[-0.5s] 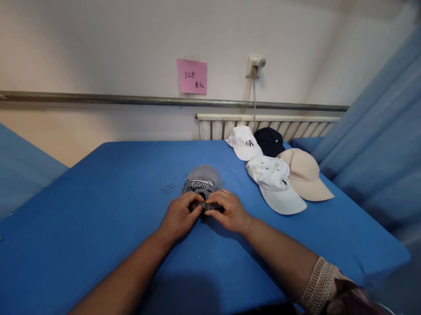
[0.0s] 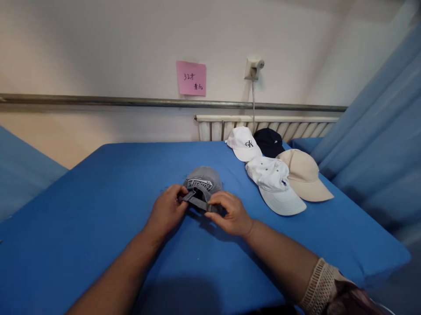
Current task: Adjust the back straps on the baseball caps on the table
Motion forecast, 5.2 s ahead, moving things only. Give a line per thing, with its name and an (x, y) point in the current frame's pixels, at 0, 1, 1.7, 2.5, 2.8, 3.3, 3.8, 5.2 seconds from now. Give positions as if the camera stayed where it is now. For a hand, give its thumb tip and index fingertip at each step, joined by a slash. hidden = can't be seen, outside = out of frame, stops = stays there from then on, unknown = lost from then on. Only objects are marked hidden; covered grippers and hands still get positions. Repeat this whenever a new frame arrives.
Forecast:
gray 'Always' baseball cap: (202, 188) (202, 204) (189, 216) (206, 194) (205, 195) (205, 198) (205, 196) (229, 159)
left hand: (186, 203)/(189, 198) (193, 212)/(194, 211) (185, 197)/(187, 194) (197, 167)/(207, 163) (185, 180)/(183, 177) (187, 191)/(193, 190) (194, 183)/(193, 187) (222, 143)/(222, 147)
right hand: (207, 215)/(208, 206) (214, 201)/(212, 205) (223, 189)/(222, 184) (224, 185)/(224, 177) (222, 186)/(224, 177) (219, 189)/(219, 188) (221, 188)/(220, 190) (231, 195)/(224, 191)

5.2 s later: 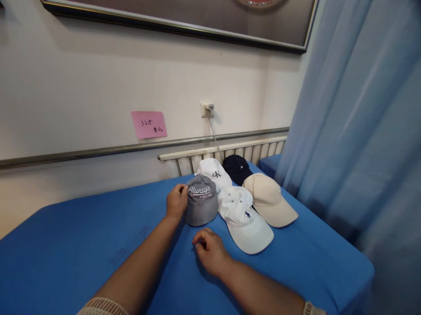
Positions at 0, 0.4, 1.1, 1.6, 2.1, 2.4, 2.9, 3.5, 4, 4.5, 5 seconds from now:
gray 'Always' baseball cap: (201, 199) (198, 205) (199, 208) (198, 212) (198, 212) (198, 212) (198, 212) (198, 212) (198, 212) (198, 212) (197, 216)
left hand: (188, 187)/(189, 189) (186, 194)/(185, 199) (185, 206)/(185, 209) (183, 256)/(185, 259) (180, 268)/(185, 263) (138, 259)/(119, 231) (124, 214)/(85, 194) (129, 219)/(95, 199) (136, 222)/(109, 200) (167, 262)/(170, 260) (162, 252)/(164, 249)
right hand: (201, 246)/(192, 244) (203, 244)/(195, 242) (205, 239)/(198, 238) (206, 246)/(199, 245) (205, 255)/(197, 248) (205, 233)/(218, 203) (200, 193)/(211, 166) (202, 195)/(209, 170) (201, 200)/(208, 175) (205, 211)/(205, 202) (201, 199)/(198, 198)

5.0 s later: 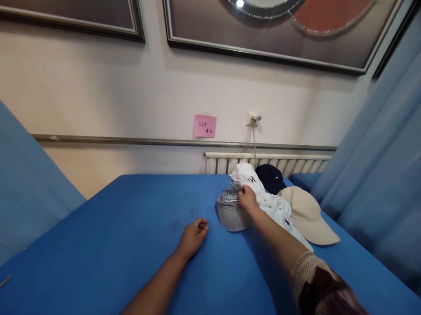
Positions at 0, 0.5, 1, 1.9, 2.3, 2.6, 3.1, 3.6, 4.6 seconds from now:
gray 'Always' baseball cap: (233, 207) (218, 207) (206, 211) (210, 211) stops
left hand: (209, 226)/(208, 225) (199, 216)/(199, 213) (203, 220)/(209, 220) (226, 251)/(227, 238) (222, 239)/(222, 237) (217, 235)/(212, 230) (218, 236)/(217, 228) (218, 241)/(222, 231) (217, 240)/(218, 225)
right hand: (241, 192)/(238, 191) (236, 191)/(230, 191) (221, 220)/(216, 211) (227, 226)/(229, 223) (225, 228)/(226, 227) (222, 240)/(214, 227) (220, 238)/(217, 232) (221, 240)/(216, 231) (221, 242)/(214, 231)

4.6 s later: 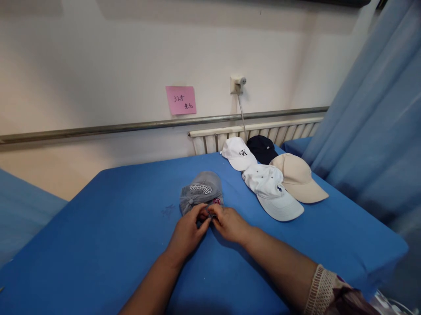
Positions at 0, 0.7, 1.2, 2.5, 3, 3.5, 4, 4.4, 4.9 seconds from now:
left hand: (209, 219)/(209, 206) (206, 214)/(203, 203) (205, 215)/(209, 214) (205, 214)/(210, 211) (206, 213)/(205, 216) (209, 218)/(211, 213) (212, 223)/(214, 212) (210, 219)/(215, 214) (178, 206)/(176, 202)
right hand: (214, 220)/(206, 211) (212, 217)/(207, 209) (212, 216)/(206, 213) (211, 216)/(209, 212) (210, 218)/(209, 214) (210, 214)/(209, 210) (208, 215)/(214, 212) (208, 216)/(213, 212) (216, 204)/(220, 207)

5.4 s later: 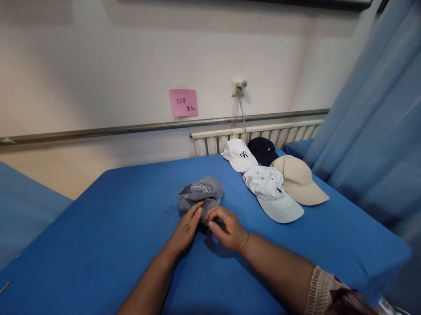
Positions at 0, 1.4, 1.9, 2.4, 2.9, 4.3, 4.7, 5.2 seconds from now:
gray 'Always' baseball cap: (201, 197) (133, 202) stops
pale blue polo baseball cap: (272, 192) (272, 192) (256, 191) (225, 191) (222, 190) (224, 190) stops
left hand: (200, 210)/(205, 206) (122, 230)/(125, 220) (205, 212)/(206, 202) (210, 221)/(215, 217) (209, 215)/(209, 215) (217, 223)/(221, 213) (219, 226)/(221, 226) (212, 221)/(215, 208)
right hand: (210, 223)/(208, 223) (240, 191)/(238, 184) (246, 198)/(241, 198) (235, 200)/(227, 196) (226, 217)/(220, 209) (222, 220)/(220, 217) (218, 226)/(216, 223) (219, 222)/(212, 215)

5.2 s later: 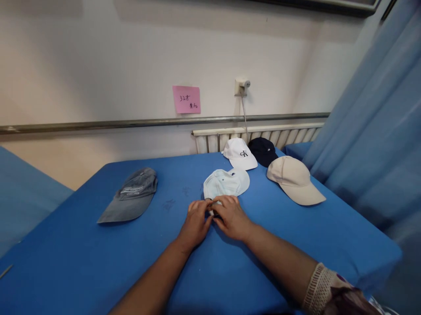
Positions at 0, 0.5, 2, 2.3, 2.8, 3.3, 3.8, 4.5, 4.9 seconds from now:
pale blue polo baseball cap: (225, 185) (221, 186) (204, 219) (217, 191) (176, 191) (132, 190) stops
beige baseball cap: (295, 179) (295, 179) (295, 179) (295, 179) (295, 179) (295, 179) (299, 178) (244, 198) (242, 205)
left hand: (210, 216)/(214, 204) (183, 198)/(184, 199) (185, 199)/(205, 200) (201, 201)/(201, 197) unknown
right hand: (217, 218)/(210, 210) (220, 214)/(219, 211) (219, 203)/(219, 199) (235, 189)/(240, 179) (226, 198)/(227, 193) (263, 182)/(270, 171) (288, 171)/(288, 170) (261, 171)/(255, 170) (224, 229)/(222, 224)

